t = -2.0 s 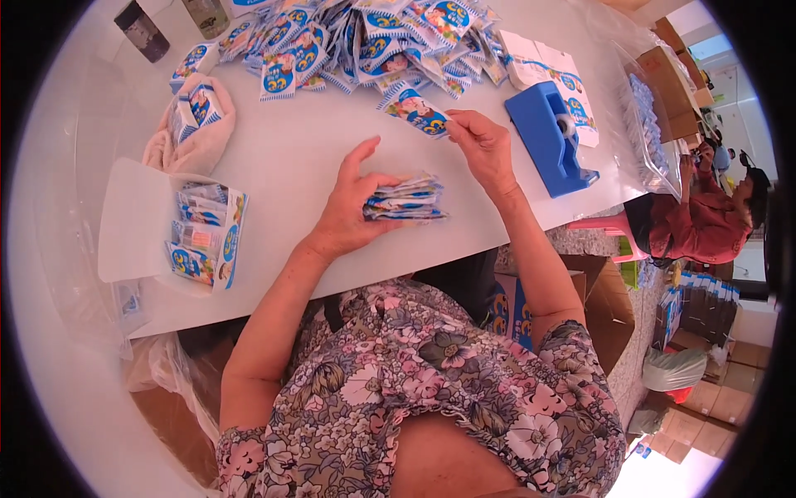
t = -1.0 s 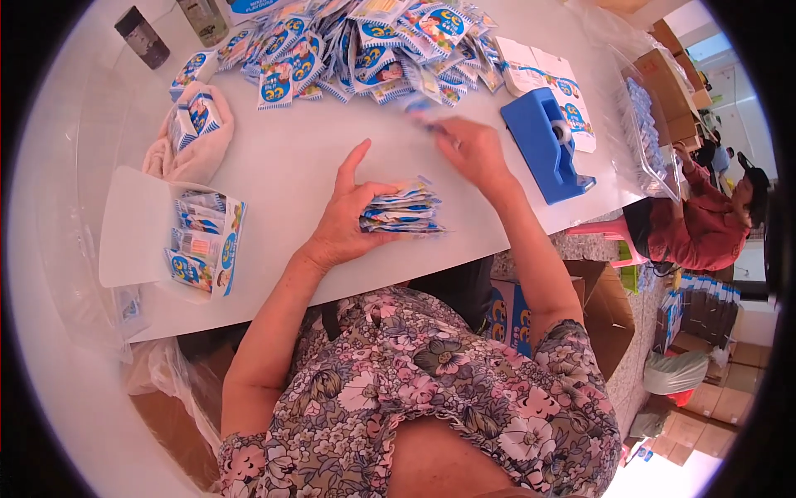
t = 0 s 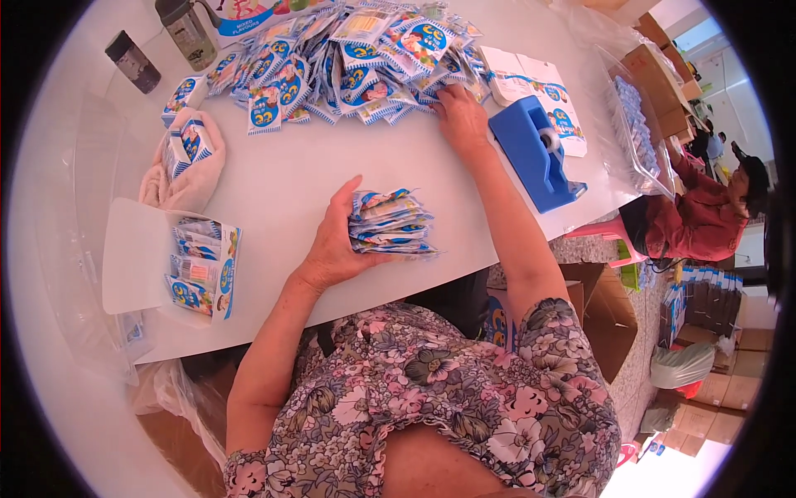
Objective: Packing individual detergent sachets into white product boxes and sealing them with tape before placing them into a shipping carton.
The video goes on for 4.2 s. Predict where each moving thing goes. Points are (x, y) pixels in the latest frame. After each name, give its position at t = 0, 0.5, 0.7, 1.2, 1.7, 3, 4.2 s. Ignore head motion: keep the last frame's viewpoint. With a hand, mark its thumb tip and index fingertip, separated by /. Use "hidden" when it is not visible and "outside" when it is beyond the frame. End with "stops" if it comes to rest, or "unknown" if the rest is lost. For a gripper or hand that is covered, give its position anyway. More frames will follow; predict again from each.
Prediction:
stack of blue and white sachets: (391, 224) (393, 227) (393, 231) (390, 226) (393, 225) (393, 228) (404, 192)
blue and white sachet: hidden (434, 95) (423, 116) (400, 192) hidden hidden hidden
left hand: (391, 254)/(364, 188) (391, 261)/(378, 203) (391, 262)/(379, 208) (389, 253)/(377, 204) (394, 258)/(375, 197) (389, 261)/(376, 200) (399, 267)/(345, 159)
right hand: (438, 103)/(438, 95) (434, 108)/(437, 104) (429, 127)/(431, 121) (421, 186)/(409, 175) (443, 94)/(429, 85) (426, 57)/(421, 51) (394, 244)/(406, 169)

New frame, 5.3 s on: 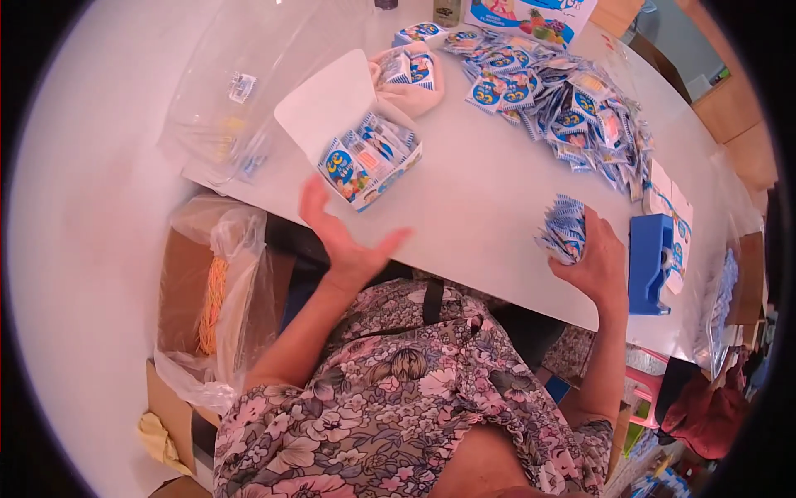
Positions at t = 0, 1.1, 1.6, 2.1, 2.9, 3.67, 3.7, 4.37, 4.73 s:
white and blue printed product box: (364, 156) (484, 203) (493, 197) (499, 194) (476, 193) (470, 191) (469, 191) (476, 190) (482, 198)
stack of blue and white sachets: (565, 229) (498, 196) (498, 193) (502, 198) (496, 204) (468, 184) (467, 184) (472, 182) (477, 189)
left hand: (416, 229)/(331, 183) (486, 264)/(447, 172) (499, 264)/(492, 193) (503, 261)/(510, 201) (475, 259)/(492, 175) (479, 277)/(508, 203) (480, 276)/(508, 203) (507, 274)/(535, 192) (477, 289)/(531, 233)
right hand: (555, 256)/(576, 211) (482, 215)/(522, 182) (489, 209)/(519, 190) (527, 209)/(525, 204) (523, 205)/(526, 183) (503, 214)/(524, 180) (497, 216)/(521, 180) (508, 219)/(511, 185) (563, 120)/(515, 116)

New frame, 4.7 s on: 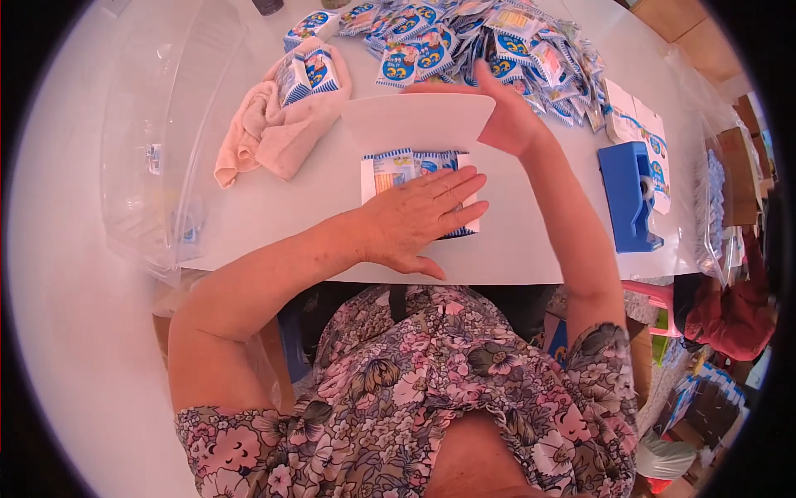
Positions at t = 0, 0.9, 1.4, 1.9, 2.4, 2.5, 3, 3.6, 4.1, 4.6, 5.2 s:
white and blue printed product box: (418, 184) (419, 200) (433, 180) (435, 173) (434, 171) (436, 172) (433, 170) (450, 177) (600, 203) stops
left hand: (446, 276)/(483, 201) (385, 224)/(409, 192) (407, 225)/(421, 180) (399, 213)/(415, 184) (396, 210)/(413, 186) (396, 216)/(412, 189) (403, 216)/(412, 185) (431, 217)/(426, 182) (580, 233)/(588, 193) (581, 231)/(588, 191) (574, 227)/(589, 197)
right hand: (481, 68)/(427, 81) (448, 226)/(420, 183) (465, 230)/(444, 173) (465, 218)/(452, 177) (462, 215)/(456, 179) (463, 219)/(456, 182) (469, 213)/(456, 181) (577, 217)/(584, 205) (646, 220)/(640, 226) (659, 251)/(658, 246) (610, 244)/(600, 256)

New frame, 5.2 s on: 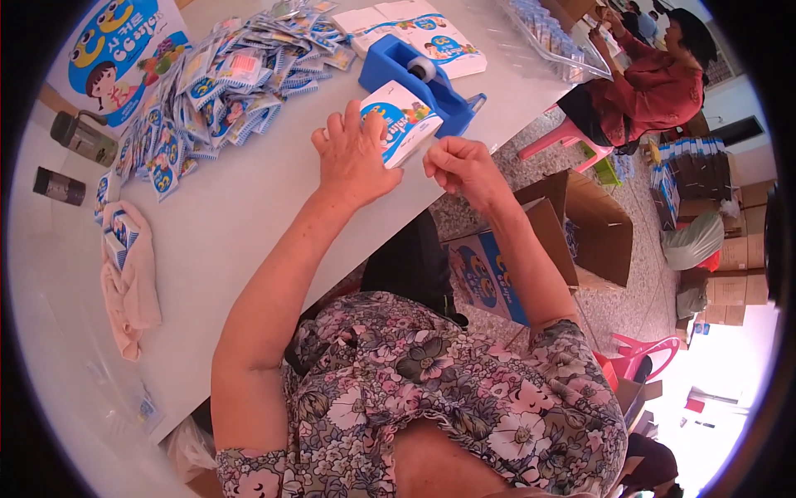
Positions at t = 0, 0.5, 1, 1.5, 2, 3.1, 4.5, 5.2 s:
white and blue printed product box: (398, 123) (399, 124) (361, 170) (350, 198) (486, 281) (451, 303) hidden hidden
white and blue printed product box: (414, 32) (414, 32) (414, 32) (414, 32) (414, 32) (414, 32) (406, 48) (428, 27)
left hand: (388, 166)/(376, 130) (389, 169)/(378, 134) (353, 205)/(349, 159) (328, 235)/(325, 194) (450, 279)/(492, 263) (422, 228)/(440, 208) (448, 229)/(449, 207) (449, 222)/(450, 203)
right hand: (428, 150)/(429, 169) (409, 156)/(416, 175) (383, 172)/(383, 135) (493, 302)/(498, 299) (505, 300)/(517, 265) (437, 319)/(468, 299) (417, 47)/(397, 17) outside

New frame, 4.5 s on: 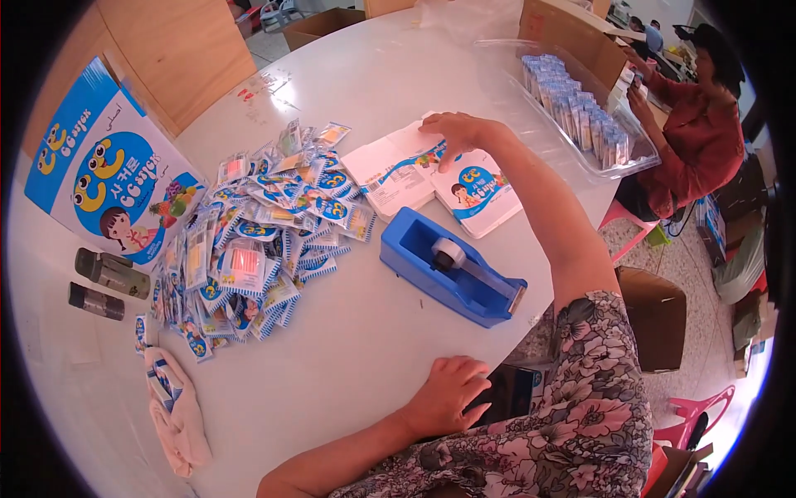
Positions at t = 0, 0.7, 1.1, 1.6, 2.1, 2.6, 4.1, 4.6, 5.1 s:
white and blue printed product box: (435, 174) (456, 153) (222, 317) (195, 488) (260, 449) (250, 455) (266, 438) (273, 442) (290, 454)
left hand: (486, 405)/(488, 385) (487, 396)/(489, 379) (363, 389)/(221, 382) (283, 461)/(179, 439) (300, 452)/(218, 408) (299, 457)/(220, 445) (234, 430)/(228, 407) (222, 438)/(221, 409) (259, 462)/(244, 422)
right hand: (447, 174)/(420, 133) (471, 111)/(463, 92) (416, 185)/(368, 127) (257, 490)/(245, 491) (274, 449)/(268, 435) (294, 450)/(262, 434) (276, 425)/(261, 389) (274, 428)/(257, 397) (285, 439)/(268, 414)

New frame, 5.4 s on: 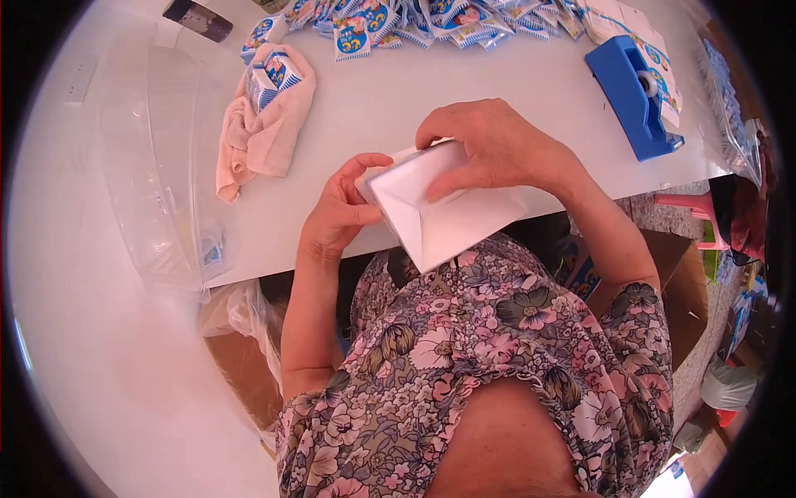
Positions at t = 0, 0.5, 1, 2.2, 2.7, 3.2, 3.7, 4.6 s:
white and blue printed product box: (442, 203) (443, 242) (449, 234) (282, 204) stops
blue and white sachet: hidden hidden hidden (374, 164) (439, 130) (441, 151) (426, 166) (449, 197)
clear-backed sachet with striped edges: hidden hidden hidden (385, 131) (385, 131) (387, 85) (421, 150) (436, 191)
clear-backed sachet with striped edges: hidden hidden hidden (470, 130) (477, 98) (465, 124) (465, 124) (429, 184)
left hand: (377, 209)/(381, 154) (373, 262)/(415, 173) (390, 255)/(422, 171) (429, 247)/(424, 202) (468, 192)/(460, 152) (450, 194)/(443, 163) (432, 195)/(430, 173) (425, 188)/(422, 176)
right hand: (439, 186)/(425, 144) (459, 230)/(437, 179) (482, 224)/(466, 166) (517, 157)/(474, 120) (514, 112)/(491, 87) (434, 86)/(414, 77) (464, 164)/(440, 139) (460, 167)/(449, 165)

